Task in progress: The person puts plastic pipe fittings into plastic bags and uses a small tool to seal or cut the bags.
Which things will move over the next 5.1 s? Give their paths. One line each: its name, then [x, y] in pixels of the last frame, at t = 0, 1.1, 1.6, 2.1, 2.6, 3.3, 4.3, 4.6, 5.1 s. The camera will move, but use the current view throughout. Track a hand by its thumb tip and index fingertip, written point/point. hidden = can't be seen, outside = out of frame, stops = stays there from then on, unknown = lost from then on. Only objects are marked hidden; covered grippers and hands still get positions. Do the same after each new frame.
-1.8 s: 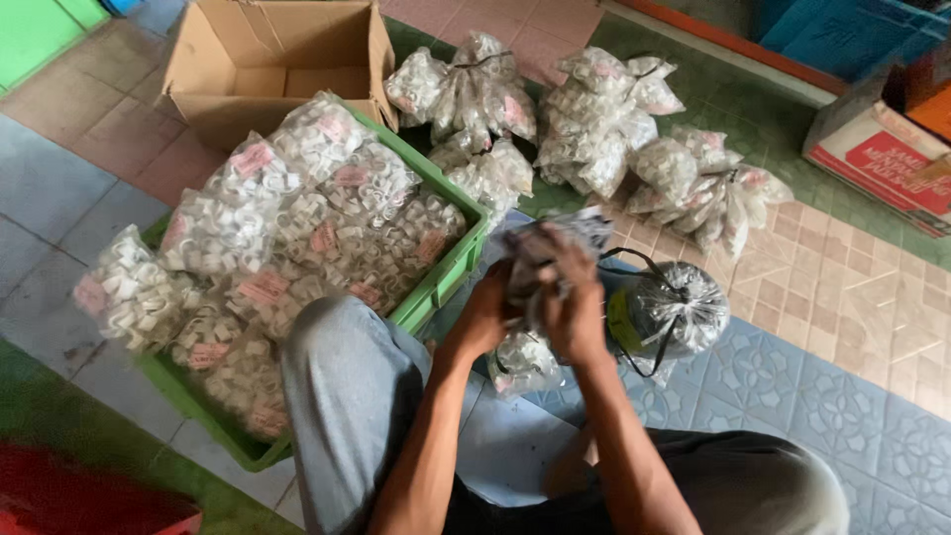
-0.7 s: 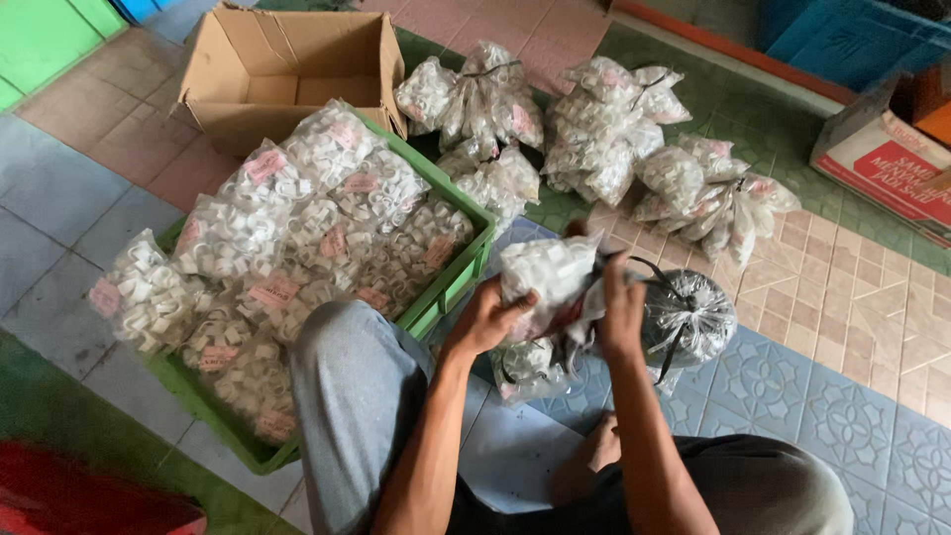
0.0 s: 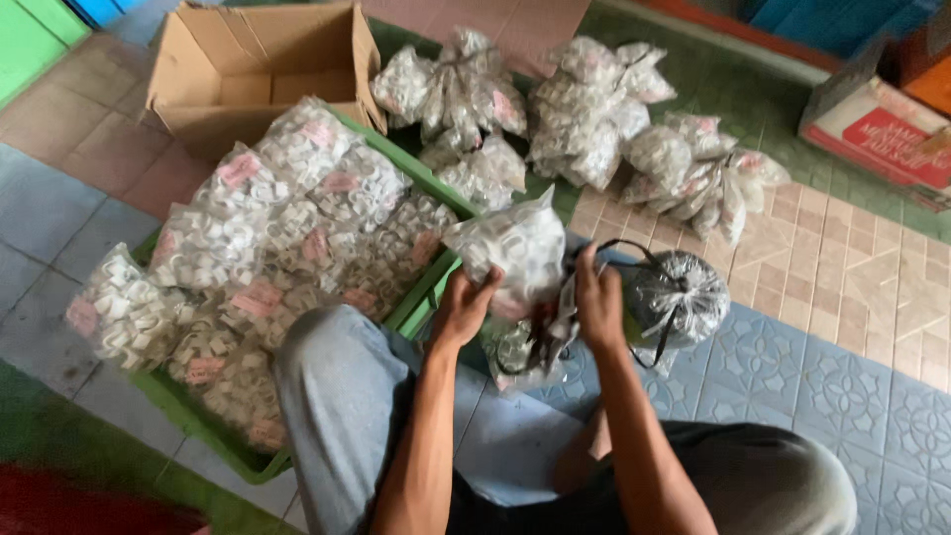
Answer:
grey patterned cloth rag: [562, 315] [582, 305] [590, 252] [599, 294] [596, 352] [589, 384] stops
clear bag of white fittings: [513, 256] [533, 293] [514, 271] [534, 284] [512, 296] [502, 315] [515, 305] [517, 289] [515, 288]
black cord with needle tool: [499, 358] [499, 358] [499, 358] [499, 358] [499, 358] [501, 354] [562, 335] [567, 322] [557, 316]
left hand: [495, 273]/[494, 288] [532, 300]/[525, 272] [518, 288]/[518, 270] [526, 297]/[521, 273] [511, 306]/[500, 288] [501, 321]/[489, 312] [508, 294]/[510, 293] [511, 270]/[508, 272] [506, 271]/[506, 274]
right hand: [590, 249]/[573, 294] [563, 254]/[575, 261] [537, 276]/[539, 238] [575, 267]/[572, 248] [569, 318]/[578, 298] [515, 346]/[523, 325] [548, 305]/[537, 287] [539, 278]/[539, 259] [567, 284]/[549, 244]

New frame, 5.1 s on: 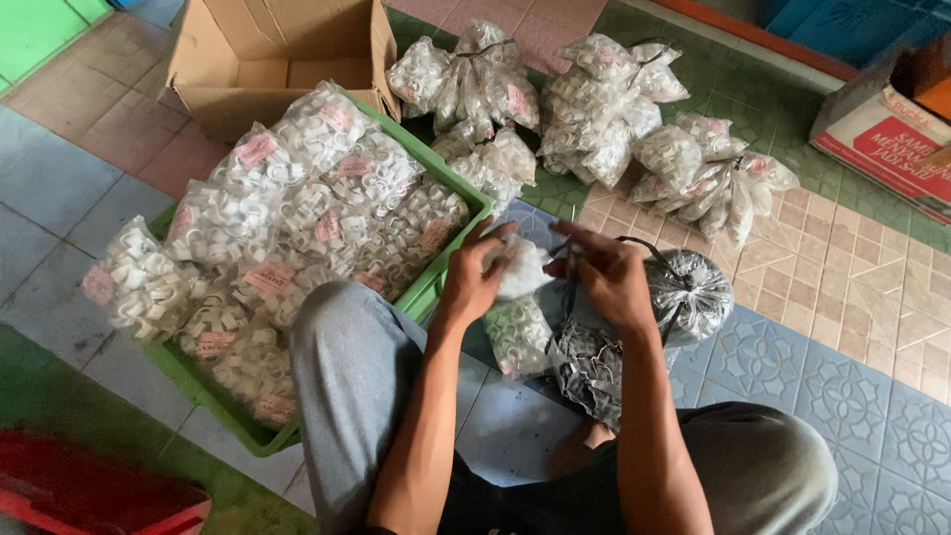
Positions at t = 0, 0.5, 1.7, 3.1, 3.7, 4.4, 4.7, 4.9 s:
black cord with needle tool: [571, 285] [555, 268] [540, 268] [561, 266] [560, 263] [564, 261] [557, 264] [557, 264]
left hand: [515, 253]/[515, 256] [527, 255]/[521, 256] [505, 233]/[511, 226] [503, 230]/[511, 217] [519, 246]/[531, 243] [501, 235]/[509, 218] [510, 235]/[516, 229] [510, 237]/[516, 230]
right hand: [576, 267]/[560, 226] [529, 270]/[533, 246] [525, 252]/[524, 248] [531, 252]/[527, 247] [529, 257]/[529, 257] [535, 250]/[530, 244] stops

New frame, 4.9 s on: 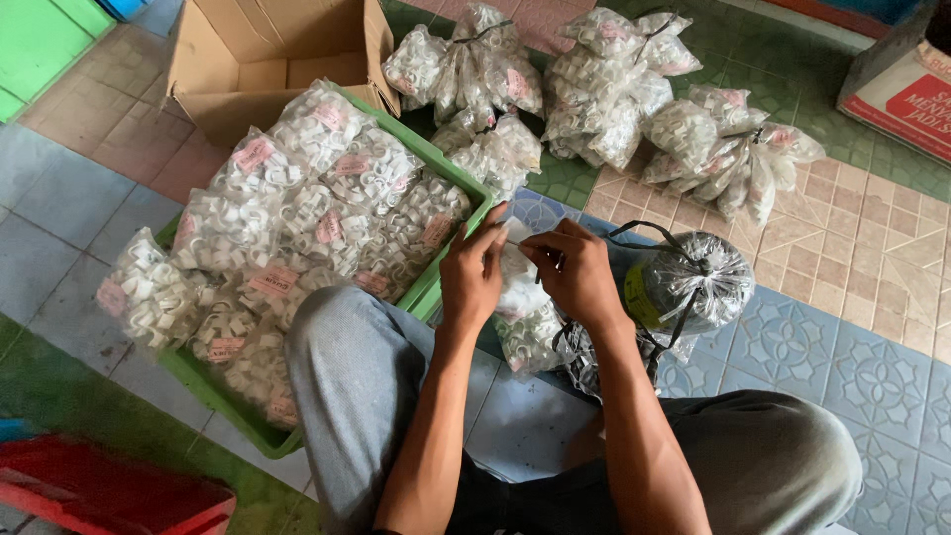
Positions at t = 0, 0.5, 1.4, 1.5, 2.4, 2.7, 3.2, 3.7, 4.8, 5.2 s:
clear bag of white fittings: [517, 275] [517, 275] [519, 270] [525, 273] [533, 275] [537, 273] [552, 294] [535, 305] [539, 323] [542, 335]
black cord with needle tool: [542, 267] [542, 268] [539, 257] [538, 256] [527, 251] [553, 281] [557, 294] [539, 296] [533, 312] [531, 287]
left hand: [506, 233]/[513, 225] [503, 230]/[510, 218] [506, 230]/[513, 224] [513, 235]/[527, 235] [518, 241]/[533, 236] [514, 240]/[528, 236] [540, 256]/[551, 254] [515, 260]/[533, 265] [528, 282]/[538, 280] [536, 308]/[547, 302]
right hand: [527, 248]/[524, 242] [526, 249]/[523, 244] [520, 249]/[517, 237] [519, 245]/[525, 233] [518, 246]/[529, 246] [529, 252]/[527, 247] [533, 241]/[534, 245] [540, 235]/[541, 237] [538, 265]/[545, 265] [539, 245]/[542, 251]

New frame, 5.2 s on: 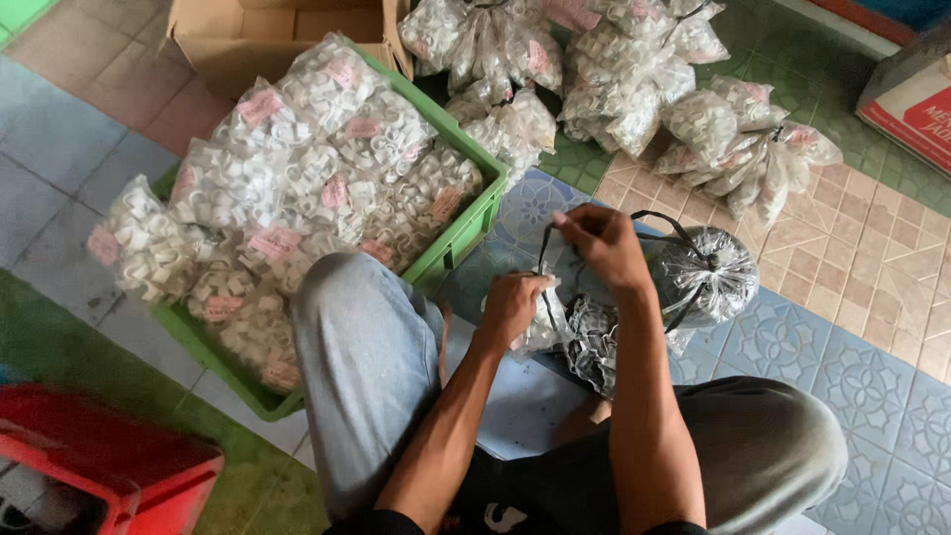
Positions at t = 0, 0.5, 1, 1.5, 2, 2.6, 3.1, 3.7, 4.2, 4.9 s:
clear bag of white fittings: [541, 317] [545, 319] [545, 324] [537, 329] [510, 341] [502, 340] stops
greenish bag of fittings: [522, 307] [513, 295] [513, 299] [506, 297] [496, 299] stops
black cord with needle tool: [544, 265] [548, 266] [567, 275] [528, 291] [501, 297] [508, 311] [493, 291] [495, 338] stops
left hand: [540, 289]/[551, 283] [544, 305]/[552, 287] [559, 331]/[556, 317] [539, 307]/[531, 313] [500, 317]/[484, 298] [484, 322]/[467, 307] [480, 320]/[467, 311] [438, 285]/[439, 276] [299, 273]/[298, 267] [162, 265]/[157, 262]
right hand: [553, 222]/[555, 230] [544, 229]/[547, 252] [573, 215]/[565, 240] [539, 277]/[540, 275] [512, 307]/[522, 294] [532, 284]/[543, 282] [527, 293]/[536, 302] [472, 213]/[474, 225] [270, 253]/[277, 249] [147, 243]/[196, 236]

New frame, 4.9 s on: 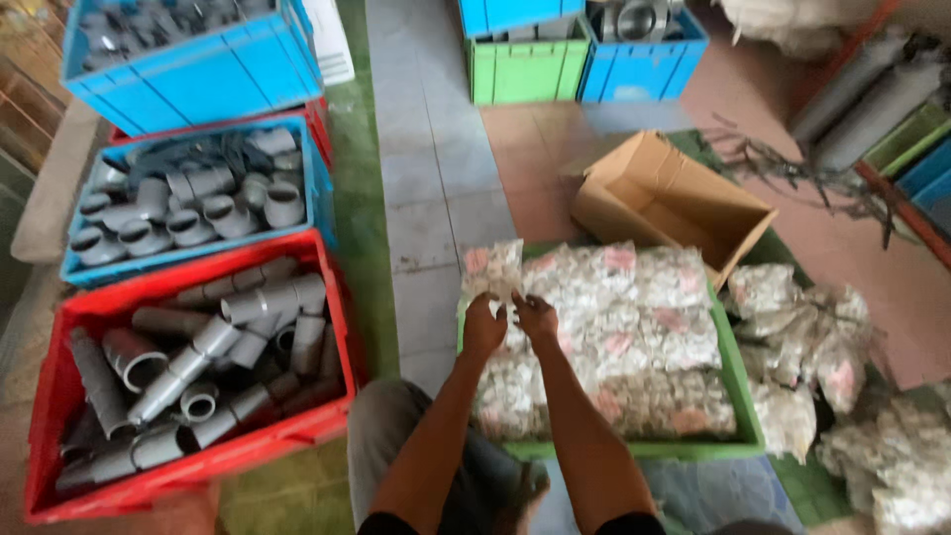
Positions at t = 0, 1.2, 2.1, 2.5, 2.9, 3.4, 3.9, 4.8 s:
clear bag of white fittings: [492, 276] [562, 286] [776, 433] [748, 532] outside outside outside outside
left hand: [503, 304]/[499, 299] [561, 337]/[549, 305] [761, 512]/[764, 452] outside outside outside outside outside
right hand: [510, 288]/[524, 299] [544, 332]/[545, 311] [743, 469]/[763, 453] outside outside outside outside outside

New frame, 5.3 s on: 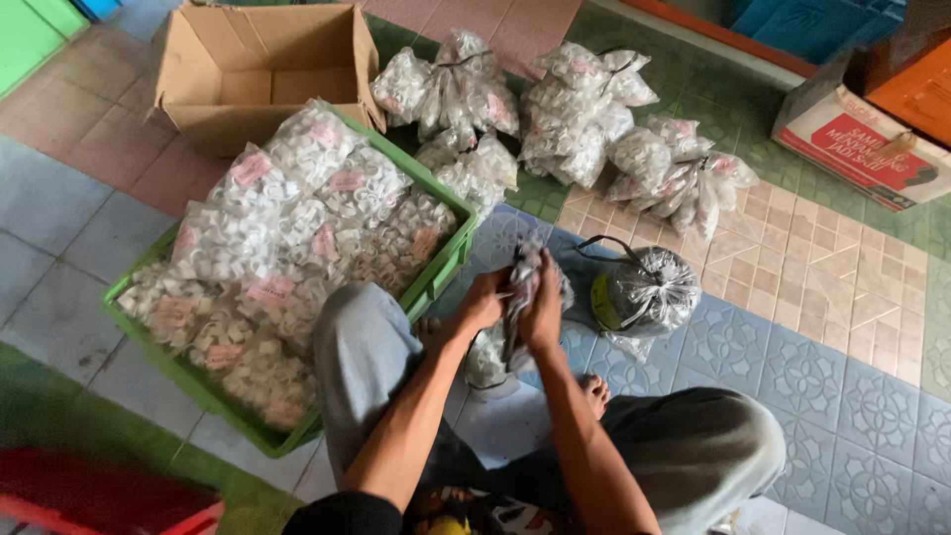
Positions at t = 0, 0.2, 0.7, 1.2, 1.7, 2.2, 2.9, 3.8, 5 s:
grey patterned cloth rag: [529, 297] [537, 282] [533, 261] [533, 251] [550, 257] [540, 244] [548, 249] [550, 262] [577, 287]
clear bag of white fittings: hidden hidden hidden hidden [525, 265] [513, 253] [510, 236] [518, 266] [538, 259]
left hand: [518, 290]/[530, 276] [524, 265]/[535, 257] [515, 272]/[525, 260] [510, 266]/[524, 255] [512, 266]/[541, 247] [511, 242]/[521, 232] [496, 236]/[506, 226] [515, 260]/[528, 254] [511, 249]/[521, 249]
right hand: [535, 282]/[543, 251] [561, 262]/[565, 242] [521, 284]/[539, 257] [532, 265]/[553, 233] [561, 231]/[558, 232] [566, 242]/[554, 241] [553, 244]/[573, 221] [525, 263]/[550, 239] [560, 272]/[577, 255]

